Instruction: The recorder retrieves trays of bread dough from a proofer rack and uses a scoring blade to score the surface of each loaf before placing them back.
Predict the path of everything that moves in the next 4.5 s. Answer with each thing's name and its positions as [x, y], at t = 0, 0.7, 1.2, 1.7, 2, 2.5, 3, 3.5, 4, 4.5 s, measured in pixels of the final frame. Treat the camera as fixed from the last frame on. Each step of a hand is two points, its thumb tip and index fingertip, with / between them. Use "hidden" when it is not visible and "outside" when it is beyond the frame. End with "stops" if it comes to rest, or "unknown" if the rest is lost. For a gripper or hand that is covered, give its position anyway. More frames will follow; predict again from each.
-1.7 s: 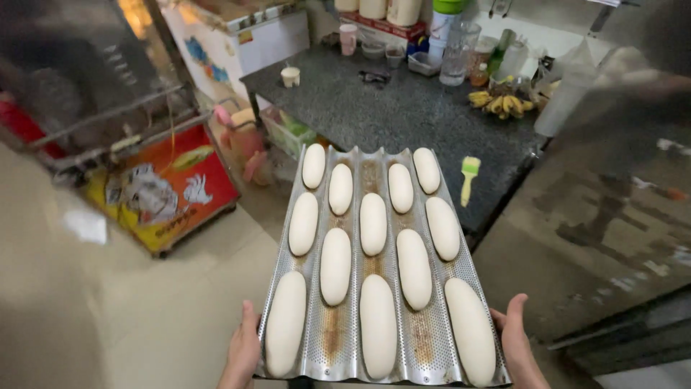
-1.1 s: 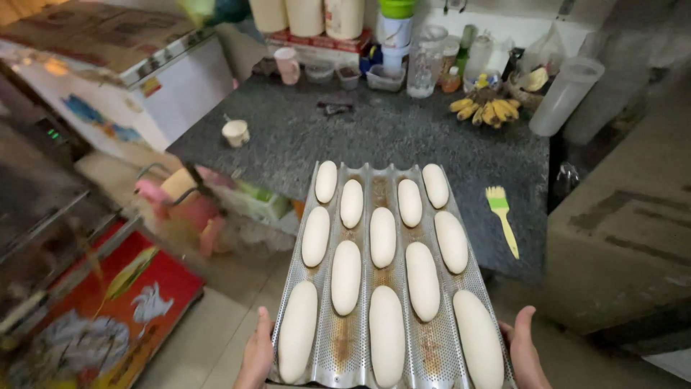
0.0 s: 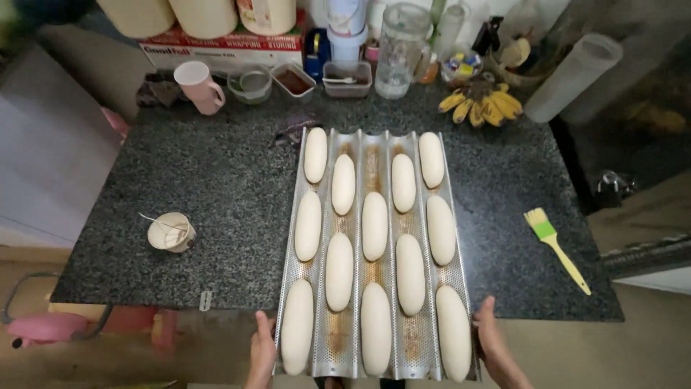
razor scoring blade: [205, 300] [205, 300] [204, 300] [238, 297] [335, 314] [424, 325] [361, 250] [312, 158] [304, 120] [304, 120]
left hand: [260, 317]/[280, 323] [249, 325]/[261, 329] [203, 310]/[209, 312] [235, 312]/[239, 309] [323, 330]/[325, 330] [414, 339]/[414, 341] [355, 265]/[355, 263] [309, 169]/[306, 172] [310, 133]/[306, 135] [309, 128]/[308, 131]
right hand: [492, 297]/[473, 317] [505, 294]/[501, 317] [421, 260]/[430, 253] [375, 277]/[378, 268] [356, 308]/[347, 291] [430, 325]/[434, 330] [478, 223]/[476, 217] [464, 228]/[481, 216] stops

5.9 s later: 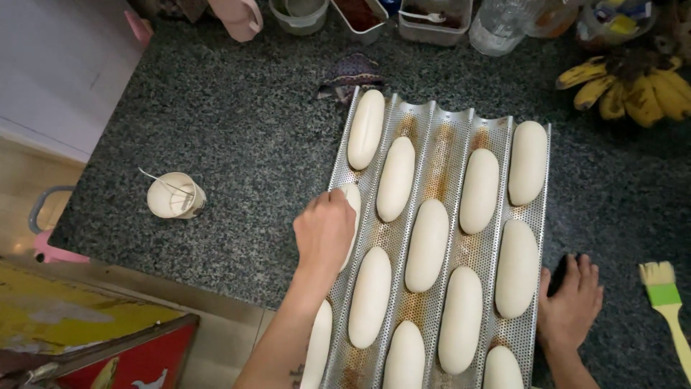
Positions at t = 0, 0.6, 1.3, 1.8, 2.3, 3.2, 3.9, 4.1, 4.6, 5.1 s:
razor scoring blade: hidden hidden [305, 340] [313, 364] outside hidden [379, 257] [401, 174] [402, 195] [403, 215]
left hand: [338, 205]/[336, 208] [318, 297]/[317, 300] [294, 357]/[291, 359] [296, 370]/[297, 368] outside [365, 306]/[364, 305] [381, 252]/[378, 251] [395, 186]/[389, 187] [396, 146]/[395, 149] [395, 232]/[392, 232]

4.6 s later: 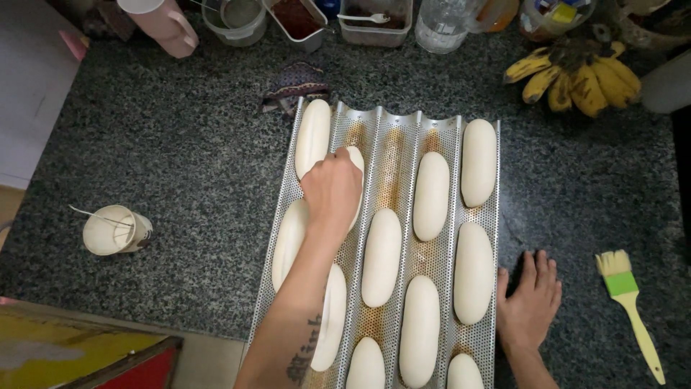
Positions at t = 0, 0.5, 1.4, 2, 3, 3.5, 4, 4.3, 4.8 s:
razor scoring blade: [349, 218] [353, 239] [383, 276] [402, 299] [445, 258] [468, 236] [483, 129] hidden hidden
left hand: [342, 165]/[342, 167] [345, 257]/[342, 257] [386, 243]/[384, 243] [391, 315]/[393, 319] [441, 172]/[440, 175] [464, 251]/[460, 251] [494, 145]/[483, 148] [493, 129]/[487, 132] [495, 230]/[490, 230]

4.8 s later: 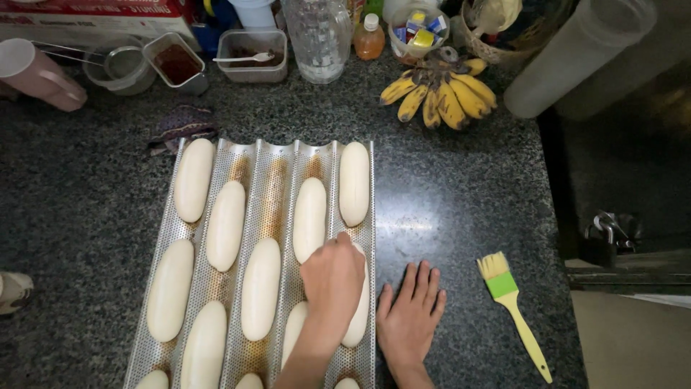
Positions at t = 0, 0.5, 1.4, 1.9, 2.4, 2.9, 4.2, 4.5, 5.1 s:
left hand: [346, 249]/[343, 249] [332, 297]/[330, 303] [348, 378]/[344, 379] outside outside outside outside outside [265, 356]/[273, 354]
right hand: [387, 290]/[414, 267] [387, 292]/[414, 270] [387, 293]/[414, 270] [382, 295]/[412, 273] [397, 364]/[415, 333] [385, 362]/[407, 338] [385, 362]/[407, 335] [378, 362]/[400, 338] [377, 359]/[398, 335]

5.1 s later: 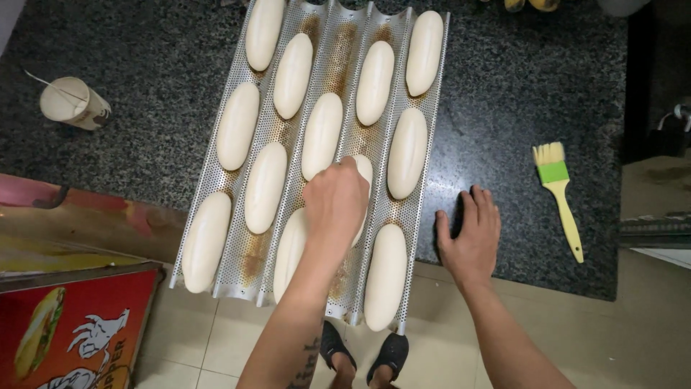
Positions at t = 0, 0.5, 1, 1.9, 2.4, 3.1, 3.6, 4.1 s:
razor scoring blade: hidden hidden [388, 266] [350, 346] outside [87, 261] [69, 185] [69, 182]
left hand: [347, 175]/[351, 179] [343, 279]/[339, 284] [384, 281]/[381, 284] [370, 368]/[371, 373] outside [89, 276]/[97, 274] [70, 206]/[79, 196] [82, 211]/[99, 207]
right hand: [438, 211]/[462, 193] [447, 215]/[472, 195] [440, 216]/[465, 198] [443, 220]/[466, 200] [442, 222]/[467, 201] [432, 208]/[460, 191] [451, 236]/[463, 226] [475, 228]/[472, 233]

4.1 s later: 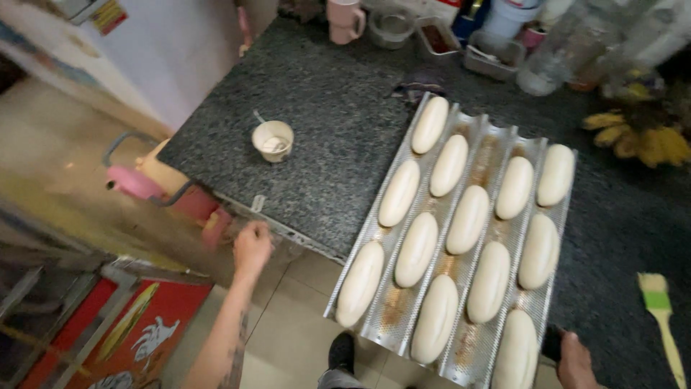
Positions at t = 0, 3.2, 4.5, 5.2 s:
left hand: [262, 229]/[269, 228] outside unknown

